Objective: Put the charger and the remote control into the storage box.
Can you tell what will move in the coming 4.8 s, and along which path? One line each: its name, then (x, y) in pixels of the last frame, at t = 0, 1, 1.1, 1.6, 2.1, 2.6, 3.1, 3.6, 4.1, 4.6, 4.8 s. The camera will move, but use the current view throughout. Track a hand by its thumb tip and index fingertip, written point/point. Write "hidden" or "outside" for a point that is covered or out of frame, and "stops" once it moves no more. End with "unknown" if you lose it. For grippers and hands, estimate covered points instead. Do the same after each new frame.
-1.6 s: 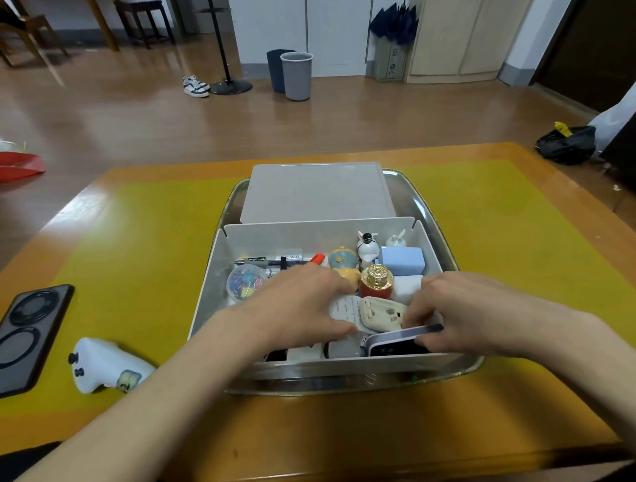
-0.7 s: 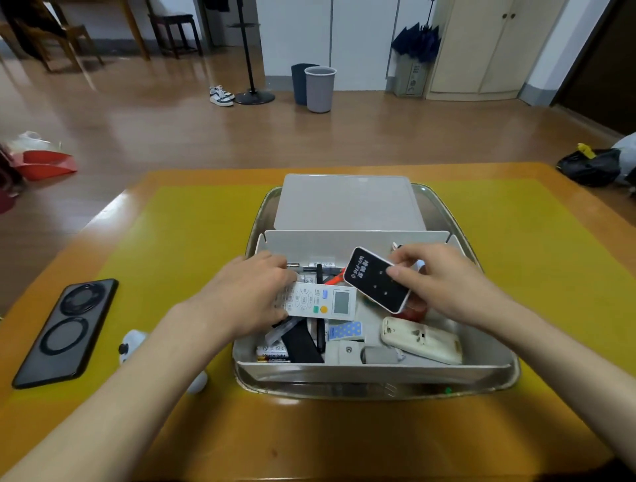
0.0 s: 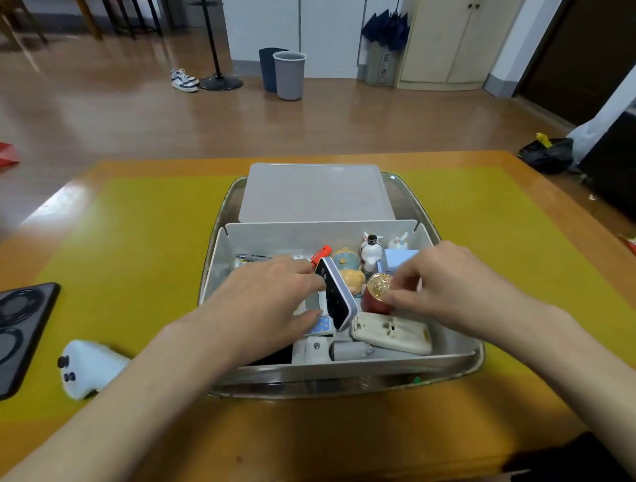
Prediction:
black-faced pocket Wi-Fi device: (336, 293) (336, 293) (336, 293) (336, 293) (336, 293) (336, 293) (327, 294) (411, 335) (403, 343) (410, 343) (410, 343)
white remote control: (310, 301) (286, 326) (286, 326) (286, 326) (286, 326) (286, 326) (285, 316) (292, 318) (286, 328) (279, 338) (276, 343)
cream remote control: (391, 333) (449, 259) (447, 261) (423, 247) (312, 253) (273, 259) stops
grey and white mini fan: (333, 350) (333, 350) (333, 350) (333, 350) (333, 350) (333, 350) (333, 350) (333, 350) (340, 345) (340, 345) (363, 341)
white battery: hidden (366, 343) (366, 341) (351, 279) (273, 272) hidden hidden hidden hidden hidden hidden
left hand: (328, 303)/(334, 281) (357, 327)/(372, 330) (349, 324)/(373, 329) (343, 282)/(349, 277) (261, 270)/(255, 261) (238, 297)/(256, 261) (302, 336)/(291, 295) (312, 338)/(317, 293) (349, 356)/(355, 326) (349, 356)/(352, 325) (354, 317)/(356, 300)
right hand: (381, 293)/(397, 295) (468, 278)/(457, 280) (459, 271)/(461, 282) (425, 261)/(427, 271) (315, 268)/(321, 267) (328, 287)/(331, 271) (324, 286)/(329, 265) (407, 317)/(402, 307) (409, 342)/(414, 329) (408, 300)/(411, 302) (419, 283)/(419, 292)

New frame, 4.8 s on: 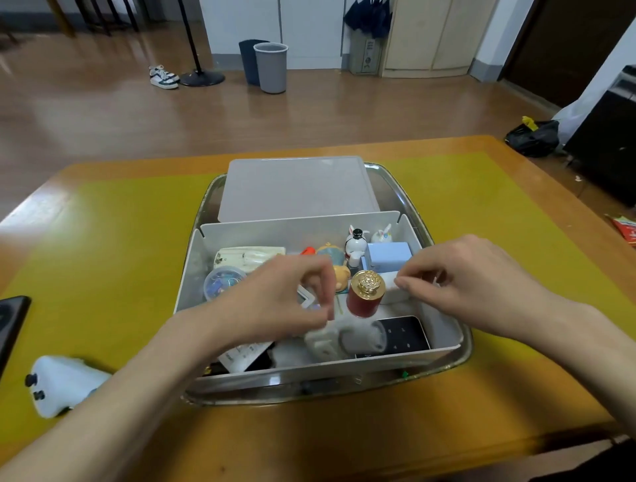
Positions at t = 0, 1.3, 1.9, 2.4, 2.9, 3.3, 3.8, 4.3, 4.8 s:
white remote control: (253, 348) (279, 316) (250, 300) (186, 269) (220, 291) (288, 310) (340, 327) (342, 330) (375, 310)
grey and white mini fan: (346, 339) (392, 331) (395, 336) stops
blue dotted mini stapler: (304, 325) (304, 325) (304, 325) (306, 323) (361, 253) (403, 275) (409, 280) (403, 275) (410, 319)
left hand: (334, 316)/(336, 298) (301, 330)/(291, 283) (260, 284)/(270, 279) (208, 241)/(233, 226) (268, 304)/(262, 265) (320, 294)/(308, 307) (351, 304)/(337, 307) (342, 335)/(344, 317) (350, 304)/(354, 296)
right hand: (401, 277)/(401, 286) (414, 340)/(418, 315) (382, 302)/(385, 295) (307, 325)/(310, 308) (360, 267)/(371, 255) (401, 288)/(417, 277) (409, 294)/(425, 283) (401, 287)/(416, 276) (412, 328)/(423, 318)

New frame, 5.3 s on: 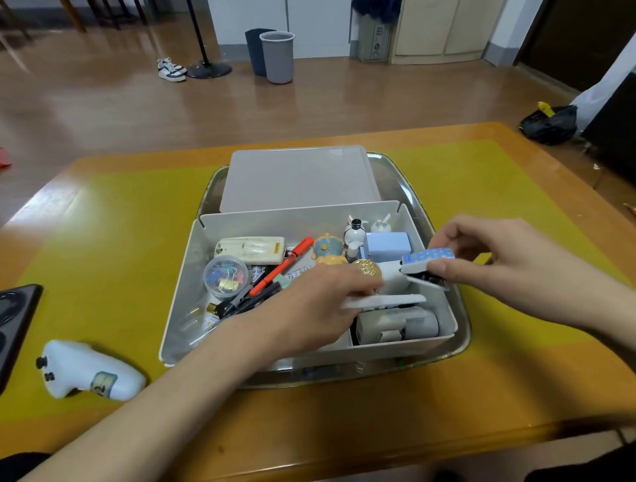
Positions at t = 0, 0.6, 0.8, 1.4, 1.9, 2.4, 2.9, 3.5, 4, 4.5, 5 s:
cream remote control: (249, 249) (249, 249) (249, 249) (249, 249) (249, 249) (249, 249) (249, 249) (249, 249) (260, 253) (373, 239) (391, 313)
grey and white mini fan: (396, 325) (394, 322) (395, 322) (396, 319) (396, 322) (238, 283) (259, 333) (242, 332) (214, 248) (264, 238) (275, 259)
blue dotted mini stapler: (427, 261) (420, 263) (419, 261) (417, 260) (423, 253) (421, 270) (332, 305) (302, 341) stops
left hand: (351, 305)/(374, 295) (378, 332)/(366, 309) (375, 330)/(370, 305) (387, 333)/(386, 305) (377, 332)/(388, 310) (216, 305)/(234, 272) (226, 339)/(254, 313) (230, 345)/(228, 327) (215, 268)/(213, 245) (256, 265)/(254, 223) (225, 341)/(254, 316)
right hand: (431, 266)/(435, 264) (418, 255)/(417, 263) (415, 253)/(417, 265) (410, 252)/(416, 265) (426, 229)/(422, 250) (393, 248)/(421, 272) (306, 315)/(316, 303) (276, 271)/(277, 276) (267, 270)/(277, 247) (387, 288)/(388, 250) (405, 323)/(409, 290)

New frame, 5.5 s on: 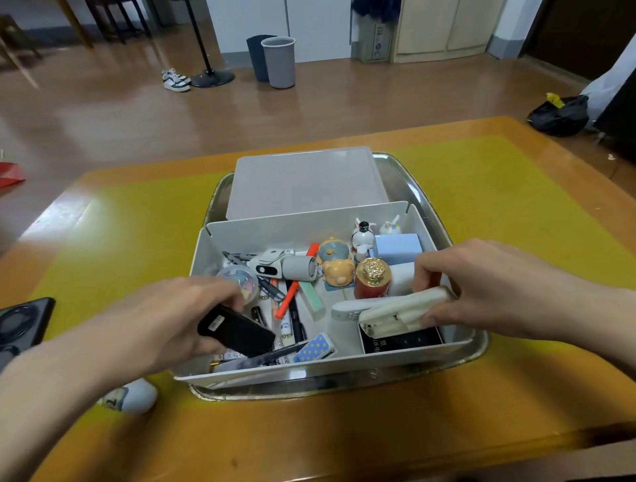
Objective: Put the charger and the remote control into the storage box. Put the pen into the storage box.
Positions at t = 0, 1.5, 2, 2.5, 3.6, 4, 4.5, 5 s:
cream remote control: (407, 312) (405, 321) (398, 322) stops
grey and white mini fan: (285, 265) (285, 265) (285, 265) (285, 265) (279, 266) (297, 261) (375, 268) (407, 276)
blue dotted mini stapler: (313, 350) (313, 350) (313, 350) (314, 350) (325, 346) stops
round clear tub of clips: (238, 284) (238, 284) (238, 284) (238, 284) (238, 290) (237, 295) (272, 317) (327, 261)
flat black rectangular device: (237, 331) (413, 340) stops
left hand: (224, 353)/(233, 318) (381, 317)/(373, 312) (275, 339)/(261, 323) (265, 352)/(260, 349) (243, 306)/(247, 246) (246, 322)/(250, 260) (281, 342)/(281, 291) (343, 286)/(326, 245)
right hand: (418, 323)/(429, 295) (435, 318)/(429, 303) (382, 301)/(384, 297) (313, 348)/(301, 341) (290, 273)/(299, 266) (299, 262)/(298, 248) (345, 216)/(395, 248) (384, 209)/(426, 248)

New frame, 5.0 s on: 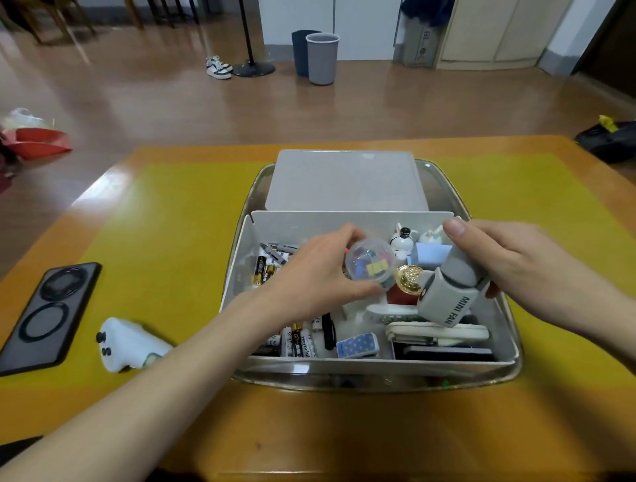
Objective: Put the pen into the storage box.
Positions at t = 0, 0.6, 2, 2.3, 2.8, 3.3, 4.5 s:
grey and white mini fan: (452, 288) (457, 290) (394, 245) (426, 253) (405, 282) (450, 273) (451, 338)
round clear tub of clips: (370, 262) (345, 278) (309, 260) (356, 288) (349, 294) stops
pale green eraser: (347, 298) (347, 298) (364, 262) (399, 276) (374, 296) (348, 315) (356, 326)
grey retractable pen: hidden hidden hidden (269, 254) (269, 254) (269, 254) (286, 285)
left hand: (385, 290)/(369, 246) (354, 295)/(344, 272) (317, 285)/(304, 243) (361, 306)/(358, 269) (361, 312)/(365, 271) (340, 313)/(340, 307) (295, 240)/(294, 247)
right hand: (447, 218)/(477, 263) (456, 224)/(491, 268) (358, 273)/(383, 256) (401, 287)/(411, 268) (373, 308)/(384, 283) (428, 217)/(448, 250) (435, 283)/(447, 291)

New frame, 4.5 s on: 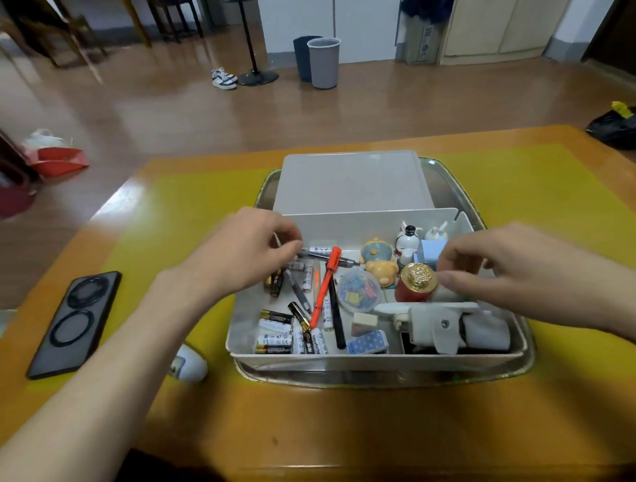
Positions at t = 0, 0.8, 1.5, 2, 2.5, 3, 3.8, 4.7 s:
red pen: (325, 287) (325, 287) (310, 261) (390, 224) (386, 230) (383, 239) (365, 251) (297, 337)
grey retractable pen: (295, 285) (289, 230) (266, 234) (293, 319) (332, 352) (321, 340) (262, 193) (302, 253)
black pen with translucent cap: hidden hidden (307, 359) (307, 359) (308, 361) (307, 360) (240, 192) (296, 255)
left hand: (301, 242)/(300, 248) (276, 236)/(287, 229) (265, 237)/(248, 241) (290, 327)/(279, 307) (324, 349)/(322, 346) (308, 348)/(305, 334) (258, 208)/(256, 234) (300, 262)/(286, 269)
right hand: (437, 277)/(450, 285) (336, 261)/(335, 266) (301, 274)/(299, 266) (377, 202)/(367, 204) (367, 212)/(358, 213) (363, 222)/(353, 224) (349, 219)/(363, 229) (297, 343)/(298, 333)

